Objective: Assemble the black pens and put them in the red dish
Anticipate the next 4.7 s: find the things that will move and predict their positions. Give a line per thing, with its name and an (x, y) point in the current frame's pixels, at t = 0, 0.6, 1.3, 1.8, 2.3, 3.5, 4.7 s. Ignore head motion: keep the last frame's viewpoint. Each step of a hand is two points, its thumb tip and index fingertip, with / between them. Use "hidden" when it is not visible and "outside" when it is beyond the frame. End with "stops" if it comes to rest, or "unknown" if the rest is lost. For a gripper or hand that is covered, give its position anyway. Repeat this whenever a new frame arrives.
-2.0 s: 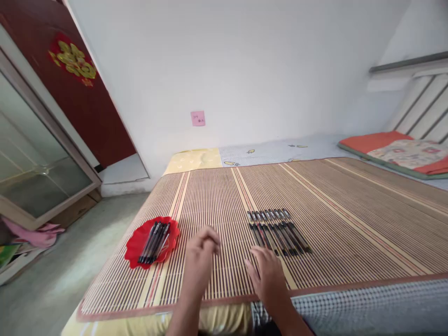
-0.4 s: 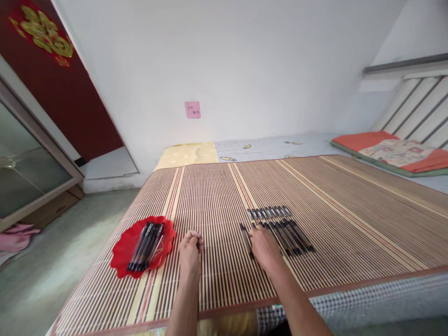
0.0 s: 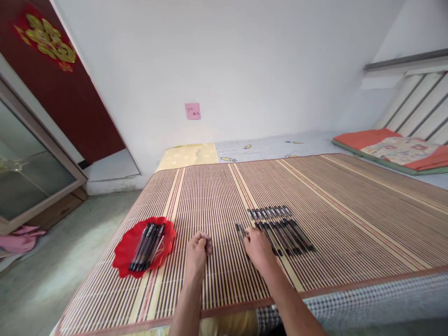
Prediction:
black pen barrel: (242, 239) (221, 244) (209, 230) (210, 230) (222, 233) (234, 240) (222, 234)
thin black pen refill: (246, 235) (235, 236) (223, 223) (223, 225) (245, 214) (247, 217) hidden
left hand: (207, 240)/(208, 240) (224, 238)/(223, 237) (224, 232)/(224, 237) (225, 234)/(221, 239) (226, 235)/(232, 234) (237, 247)/(243, 242) (225, 233)/(226, 239)
right hand: (248, 237)/(245, 235) (236, 239)/(235, 239) (220, 225)/(224, 224) (224, 209)/(222, 214) (257, 198)/(255, 200) (255, 201)/(249, 201) (218, 221)/(221, 229)

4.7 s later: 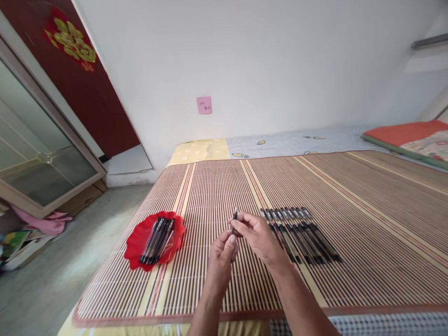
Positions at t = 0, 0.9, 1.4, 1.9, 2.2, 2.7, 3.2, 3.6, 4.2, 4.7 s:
black pen barrel: (233, 234) (236, 236) (241, 237) (242, 237) (243, 237) (244, 237) (242, 237) (228, 236) (228, 232) (222, 231)
left hand: (237, 234)/(238, 240) (239, 234)/(243, 237) (242, 234)/(248, 231) (245, 234)/(248, 233) (245, 235)/(249, 234) (245, 235)/(250, 234) (244, 234)/(248, 233) (232, 234)/(232, 226) (232, 230)/(232, 227) (223, 227)/(225, 225)
right hand: (230, 221)/(232, 229) (237, 218)/(232, 223) (248, 217)/(242, 215) (250, 218)/(243, 217) (252, 214)/(243, 215) (251, 218)/(243, 217) (247, 219)/(242, 219) (233, 215)/(237, 220) (236, 211)/(228, 215) (262, 223)/(255, 222)

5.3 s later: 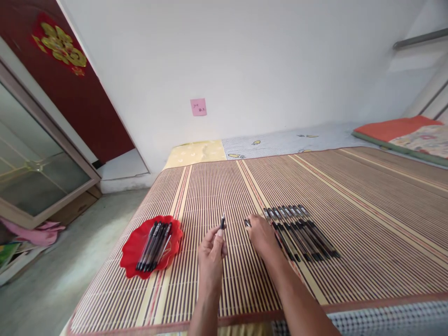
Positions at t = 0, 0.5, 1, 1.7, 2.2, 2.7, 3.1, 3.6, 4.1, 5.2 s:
black pen barrel: (222, 234) (231, 237) (232, 235) (157, 235) (153, 239) hidden hidden hidden hidden hidden
black and clear pen cap: (248, 223) (250, 205) (237, 220) (161, 222) (157, 229) hidden hidden hidden hidden hidden
black pen barrel: (278, 240) (278, 240) (278, 240) (278, 240) (278, 240) (278, 240) (279, 241) (268, 240) (223, 239) (223, 236)
thin black pen refill: hidden hidden hidden hidden hidden hidden hidden hidden (265, 221) (255, 223)
left hand: (222, 230)/(224, 228) (234, 232)/(235, 231) (235, 238)/(230, 236) (160, 239)/(157, 240) (160, 243)/(155, 244) (189, 215)/(188, 218) (208, 225)/(209, 226) (218, 224)/(217, 227) (231, 227)/(233, 231) (236, 229)/(236, 230)
right hand: (250, 228)/(246, 223) (248, 204)/(246, 202) (234, 221)/(237, 225) (249, 208)/(247, 211) (249, 210)/(247, 214) (294, 194)/(288, 196) (279, 228)/(276, 235) (268, 241)/(269, 242) (261, 225)/(257, 229) (256, 226)/(258, 232)

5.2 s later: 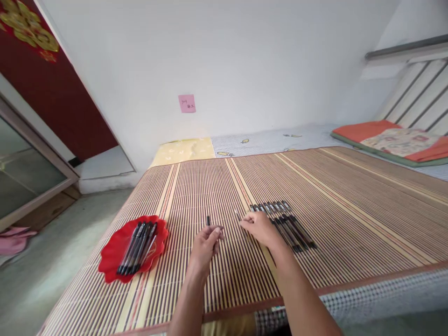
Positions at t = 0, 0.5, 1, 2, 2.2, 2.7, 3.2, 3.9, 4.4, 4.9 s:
black pen barrel: (209, 234) (212, 234) (216, 235) (224, 233) (224, 234) (224, 234) (229, 234) (230, 239) stops
thin black pen refill: (241, 220) (229, 221) (233, 224) (251, 206) (252, 205) (250, 207) (237, 213) hidden hidden hidden
left hand: (222, 226)/(222, 228) (228, 229)/(226, 233) (233, 231)/(230, 235) (229, 228)/(237, 227) (229, 229)/(237, 227) (229, 228)/(237, 227) (230, 228)/(239, 230) (232, 230)/(241, 233) stops
right hand: (242, 223)/(244, 228) (234, 209)/(232, 213) (236, 208)/(235, 214) (266, 191)/(265, 193) (270, 191)/(269, 193) (266, 193)/(264, 193) (245, 208)/(238, 205) (236, 212)/(230, 212) (236, 212)/(233, 214) (235, 212)/(234, 215)

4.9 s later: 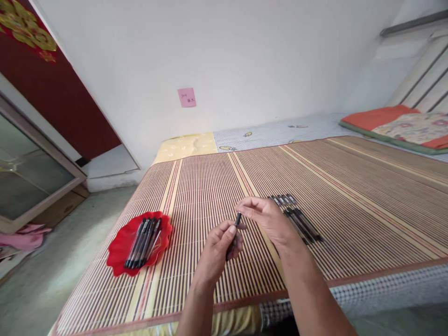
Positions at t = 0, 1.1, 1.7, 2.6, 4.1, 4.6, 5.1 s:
black pen barrel: (234, 234) (232, 232) (233, 226) (210, 225) (222, 226) (160, 228) (140, 239)
black and clear pen cap: hidden hidden hidden (247, 206) (228, 210) (165, 215) (144, 228)
left hand: (237, 224)/(245, 228) (236, 224)/(244, 227) (234, 223)/(233, 228) (213, 216)/(212, 220) (229, 225)/(223, 223) (163, 231)/(159, 232) (141, 238)/(138, 240)
right hand: (237, 207)/(236, 210) (239, 204)/(234, 208) (244, 200)/(241, 204) (249, 212)/(246, 208) (226, 214)/(230, 213) (250, 193)/(248, 195) (254, 194)/(251, 195)

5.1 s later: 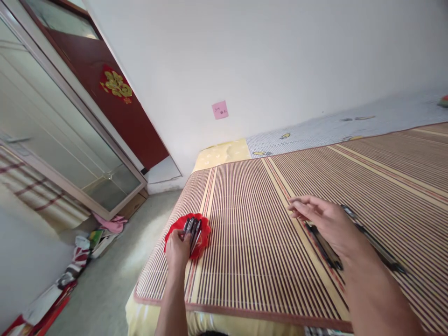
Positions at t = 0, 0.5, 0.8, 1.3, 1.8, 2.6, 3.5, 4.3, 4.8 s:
black pen barrel: hidden (324, 243) (324, 243) (324, 243) (324, 243) (251, 229) (251, 229) (253, 229) (261, 229)
thin black pen refill: hidden hidden hidden hidden hidden (316, 231) (295, 243) (286, 223) (276, 227)
left hand: (189, 232)/(187, 234) (213, 219)/(212, 218) (233, 218)/(232, 217) (224, 221)/(224, 220) (233, 220)/(233, 221) (256, 222)/(260, 225) (256, 221)/(260, 225) (261, 223)/(263, 223) (277, 234)/(273, 237)
right hand: (293, 201)/(291, 202) (359, 187)/(352, 188) (332, 228)/(327, 235) (321, 235)/(320, 244) (303, 234)/(307, 242) (319, 233)/(315, 240) (304, 224)/(305, 226) (287, 227)/(290, 232) (277, 213)/(280, 217)

